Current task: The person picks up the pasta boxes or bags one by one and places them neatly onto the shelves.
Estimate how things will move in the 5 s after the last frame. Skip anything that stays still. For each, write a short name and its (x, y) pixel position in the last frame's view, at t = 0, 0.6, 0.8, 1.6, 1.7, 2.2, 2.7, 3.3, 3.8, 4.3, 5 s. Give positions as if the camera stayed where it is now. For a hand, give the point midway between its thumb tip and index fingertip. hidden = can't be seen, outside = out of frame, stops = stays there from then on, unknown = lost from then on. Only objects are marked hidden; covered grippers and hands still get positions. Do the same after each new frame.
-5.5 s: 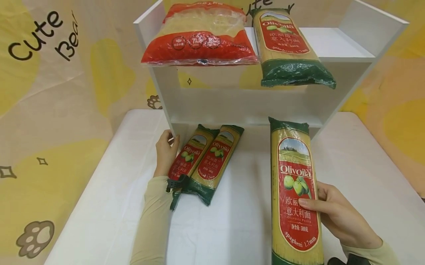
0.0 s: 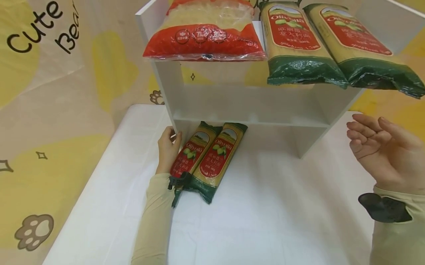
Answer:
right hand: (367, 116) (298, 142) (282, 147) (243, 158) (241, 158) (234, 159) (225, 158) (220, 154) (218, 152) (219, 156) (216, 159)

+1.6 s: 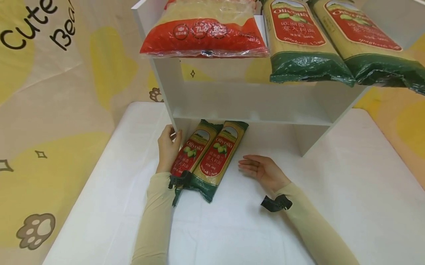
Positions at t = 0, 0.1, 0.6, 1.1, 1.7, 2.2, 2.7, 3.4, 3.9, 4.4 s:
green and red spaghetti bag: (217, 157) (217, 157) (217, 157) (217, 157) (216, 156) (216, 155) (218, 160) (216, 162) (221, 174) (237, 188)
right hand: (244, 157) (242, 157) (235, 157) (226, 157) (220, 153) (219, 151) (219, 155) (217, 157) (224, 167) (239, 179)

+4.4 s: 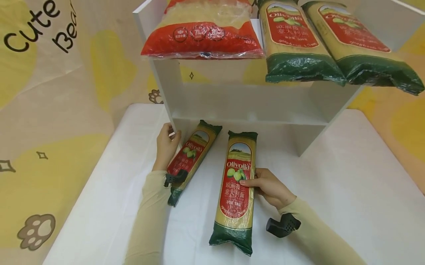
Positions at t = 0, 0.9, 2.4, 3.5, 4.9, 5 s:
green and red spaghetti bag: (236, 188) (251, 194) (241, 125) (237, 108) (239, 111) (239, 111)
right hand: (238, 179) (250, 185) (242, 114) (240, 95) (263, 116) (264, 120)

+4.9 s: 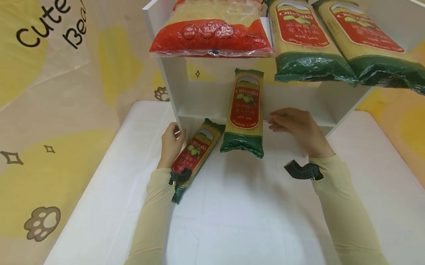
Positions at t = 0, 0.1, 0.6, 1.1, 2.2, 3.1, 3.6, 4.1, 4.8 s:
green and red spaghetti bag: (192, 156) (192, 156) (192, 156) (192, 156) (192, 156) (191, 156) (191, 156) (203, 163) (240, 177)
right hand: (270, 116) (271, 119) (263, 140) unknown

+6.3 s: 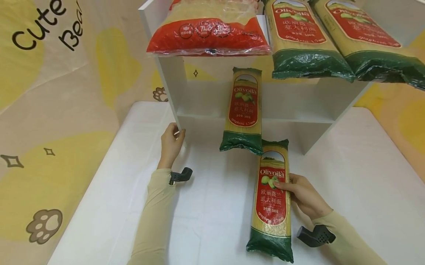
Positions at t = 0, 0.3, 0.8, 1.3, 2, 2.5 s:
green and red spaghetti bag: (272, 196) (279, 197) (291, 199) (294, 177) (294, 135) (292, 116)
right hand: (273, 180) (281, 180) (292, 181) (295, 160) (297, 118) (296, 99)

